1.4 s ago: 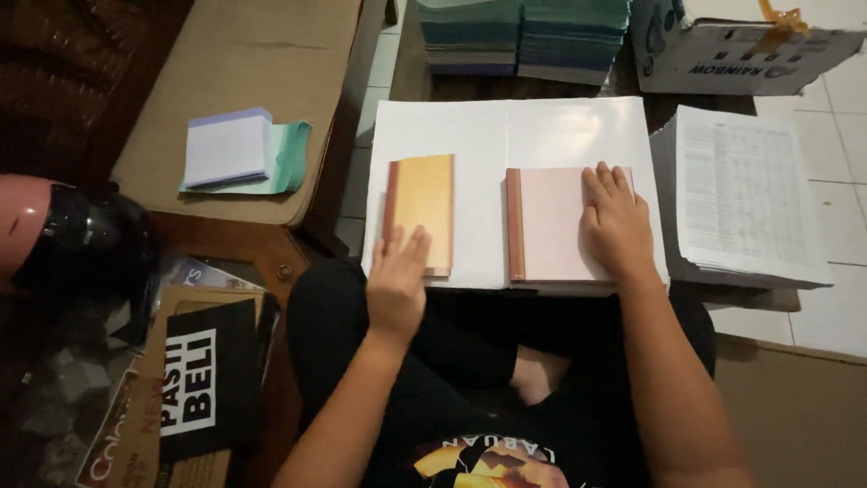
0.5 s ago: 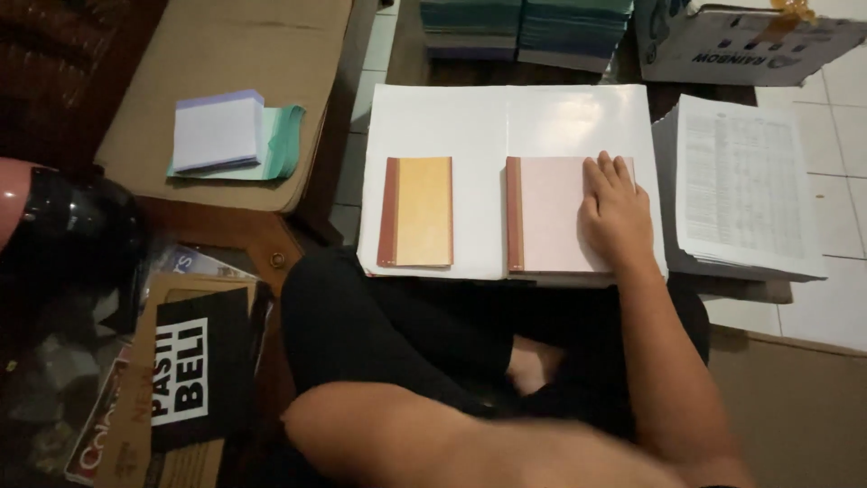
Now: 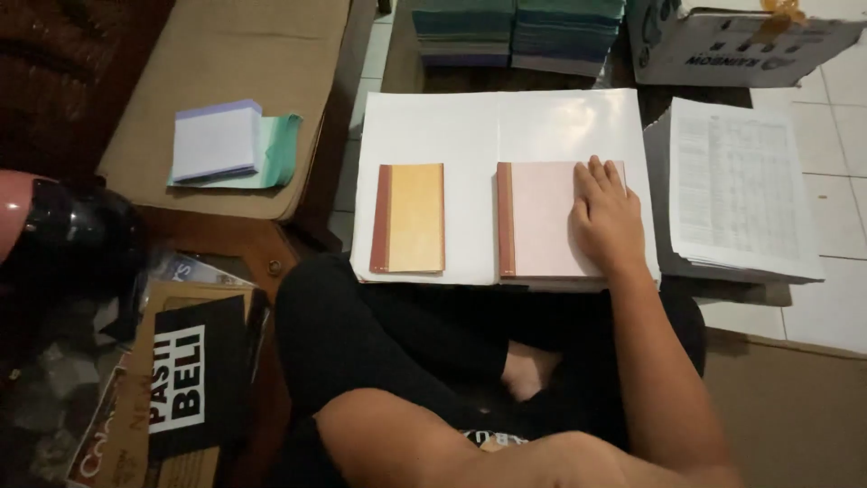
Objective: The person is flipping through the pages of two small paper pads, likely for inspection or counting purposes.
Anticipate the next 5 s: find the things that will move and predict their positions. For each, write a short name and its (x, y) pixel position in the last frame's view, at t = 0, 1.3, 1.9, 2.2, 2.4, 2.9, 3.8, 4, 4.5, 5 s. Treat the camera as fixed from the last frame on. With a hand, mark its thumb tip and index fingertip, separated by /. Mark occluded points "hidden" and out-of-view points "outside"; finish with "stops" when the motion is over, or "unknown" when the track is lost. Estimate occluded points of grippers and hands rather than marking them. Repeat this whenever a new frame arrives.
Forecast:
stack of pink sheets with brown edge: (557, 220) (568, 220) (572, 215) (583, 217) (580, 228) (574, 221) (552, 222) (550, 222) (564, 222) (575, 227)
left hand: outside (514, 230)/(488, 212) (510, 211)/(490, 183) (512, 227)/(517, 197) (509, 240)/(494, 192) (507, 239)/(506, 220) (501, 228)/(471, 197) (528, 230)/(522, 193) (567, 248)/(568, 210) (569, 255)/(566, 213)
right hand: (578, 201)/(576, 167) (613, 215)/(625, 222) (627, 231)/(628, 217) (625, 242)/(629, 214) (617, 252)/(616, 225) (593, 243)/(609, 209) (569, 230)/(592, 213) (565, 224)/(587, 211) (574, 225)/(604, 212) (596, 236)/(622, 203)

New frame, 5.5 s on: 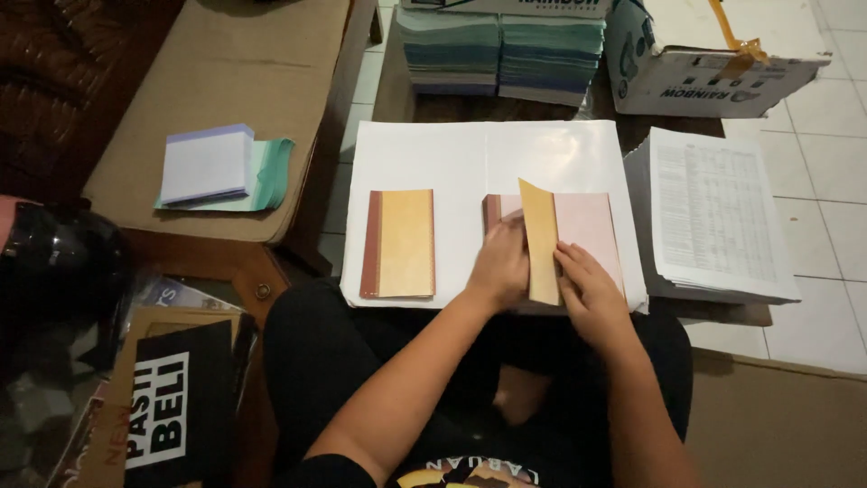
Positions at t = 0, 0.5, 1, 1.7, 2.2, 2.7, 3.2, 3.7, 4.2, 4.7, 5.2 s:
left hand: (531, 253)/(536, 215) (548, 257)/(543, 220) (545, 254)/(541, 218) (544, 254)/(542, 217) (545, 256)/(542, 218) (544, 254)/(542, 217) (544, 254)/(542, 218) (540, 251)/(541, 218) (543, 241)/(545, 210) (558, 212)/(562, 191) (557, 209)/(561, 187)
right hand: (564, 280)/(553, 251) (565, 279)/(552, 249) (561, 263)/(549, 228) (561, 244)/(551, 207) (559, 245)/(550, 207) (551, 252)/(564, 218) (549, 250)/(556, 217) (546, 237)/(553, 205) (549, 232)/(554, 202) (552, 282)/(559, 247) (559, 235)/(566, 210)

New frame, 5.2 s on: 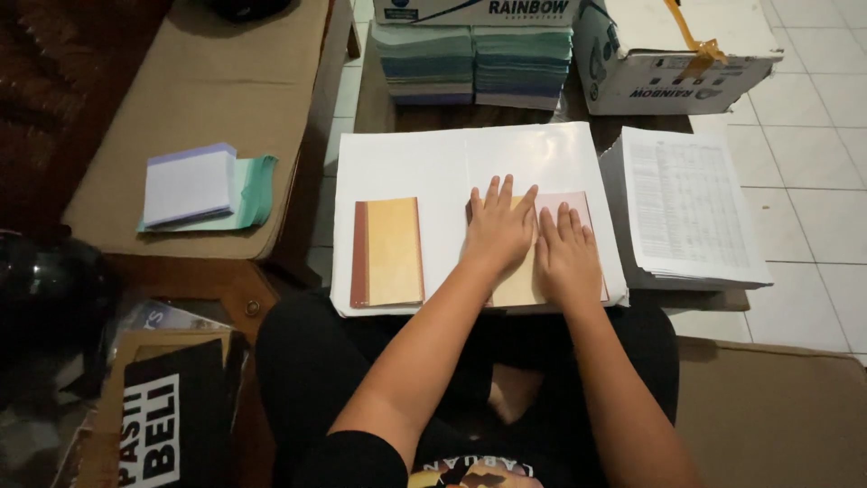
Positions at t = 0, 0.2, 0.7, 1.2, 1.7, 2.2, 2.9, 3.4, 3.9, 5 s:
yellow and pink sheet with brown edge: (505, 251) (505, 252) (471, 276) (386, 254) (388, 251) (397, 250) stops
left hand: (533, 211)/(536, 189) (525, 239)/(531, 209) (480, 308)/(495, 281) (404, 292)/(423, 260) (427, 265)/(360, 228) (434, 266)/(375, 221) (535, 253)/(530, 217) (537, 260)/(543, 226) (551, 264)/(538, 223) (542, 261)/(534, 225)
right hand: (537, 236)/(543, 211) (546, 233)/(551, 212) (540, 232)/(552, 213) (534, 237)/(551, 216) (535, 237)/(551, 216) (535, 237)/(552, 215) (549, 248)/(552, 215) (550, 246)/(551, 215) (575, 248)/(595, 227) (589, 259)/(595, 236)

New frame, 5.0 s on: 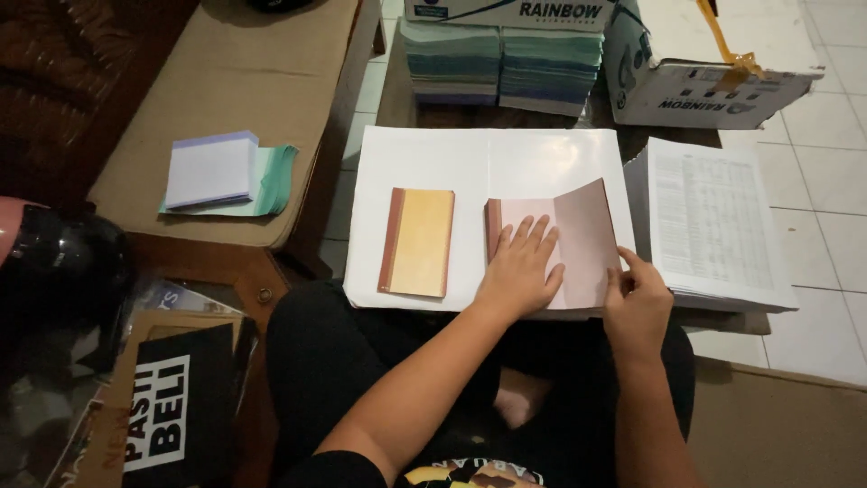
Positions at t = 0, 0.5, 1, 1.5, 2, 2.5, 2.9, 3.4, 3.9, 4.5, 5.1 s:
yellow and pink sheet with brown edge: (557, 249) (545, 248) (527, 252) stops
left hand: (563, 268)/(556, 230) (553, 266)/(558, 236) (549, 257)/(548, 224) (547, 263)/(545, 223) (546, 262)/(538, 222) (545, 261)/(538, 222) (542, 259)/(540, 221) (553, 217)/(561, 196) stops
right hand: (612, 269)/(619, 246) (570, 284)/(559, 255) (566, 286)/(554, 257) (563, 251)/(550, 215) (554, 264)/(545, 224) (557, 271)/(549, 235) (544, 238)/(547, 207) (558, 297)/(559, 260) (558, 258)/(558, 224) (560, 246)/(564, 217) (562, 263)/(567, 231)

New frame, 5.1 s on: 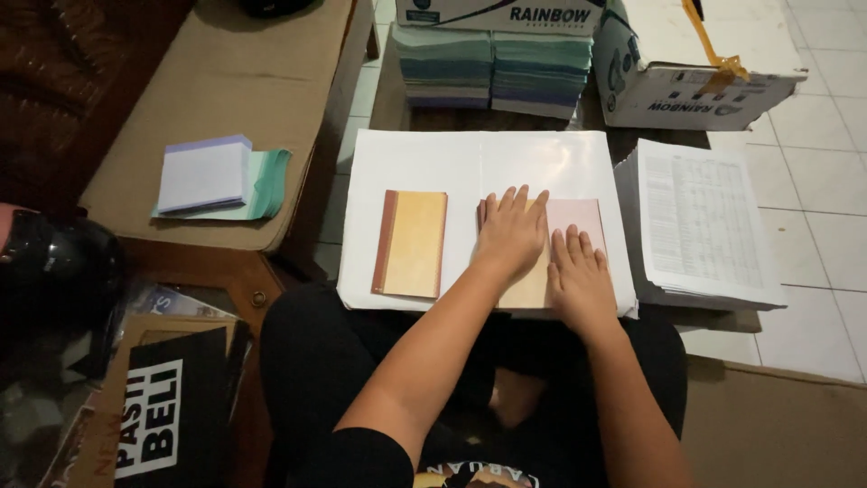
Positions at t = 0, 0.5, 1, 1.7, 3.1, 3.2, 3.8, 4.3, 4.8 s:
yellow and pink sheet with brown edge: (516, 253) (516, 252) (516, 253) (515, 253) (513, 257) (507, 270) (412, 241) stops
left hand: (543, 213)/(546, 194) (544, 215)/(546, 194) (544, 216)/(546, 195) (543, 214)/(546, 195) (534, 321)/(547, 271) (521, 325)/(542, 281) (435, 284)/(429, 250) (544, 266)/(544, 232) (557, 271)/(550, 228)
right hand: (550, 263)/(556, 232) (548, 244)/(554, 216) (549, 245)/(555, 216) (546, 245)/(549, 214) (547, 226)/(547, 199) (553, 221)/(555, 197) (547, 224)/(554, 203) (549, 227)/(555, 202) (576, 239)/(597, 219)

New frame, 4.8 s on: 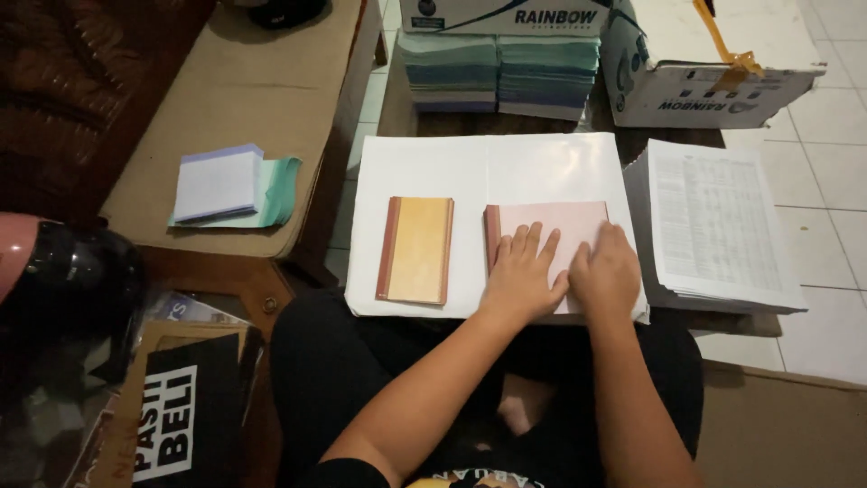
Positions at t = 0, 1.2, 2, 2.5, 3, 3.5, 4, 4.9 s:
left hand: (565, 277)/(557, 233) (540, 253)/(521, 216) (538, 264)/(534, 227) (535, 263)/(533, 226) (551, 245)/(549, 215) (551, 227)/(553, 203) (543, 232)/(539, 200) (560, 236)/(544, 203)
right hand: (584, 243)/(606, 223) (563, 289)/(553, 266) (546, 260)/(541, 220) (555, 261)/(542, 224) (561, 291)/(552, 249) (562, 283)/(553, 244) (560, 280)/(547, 240) (567, 310)/(557, 272)

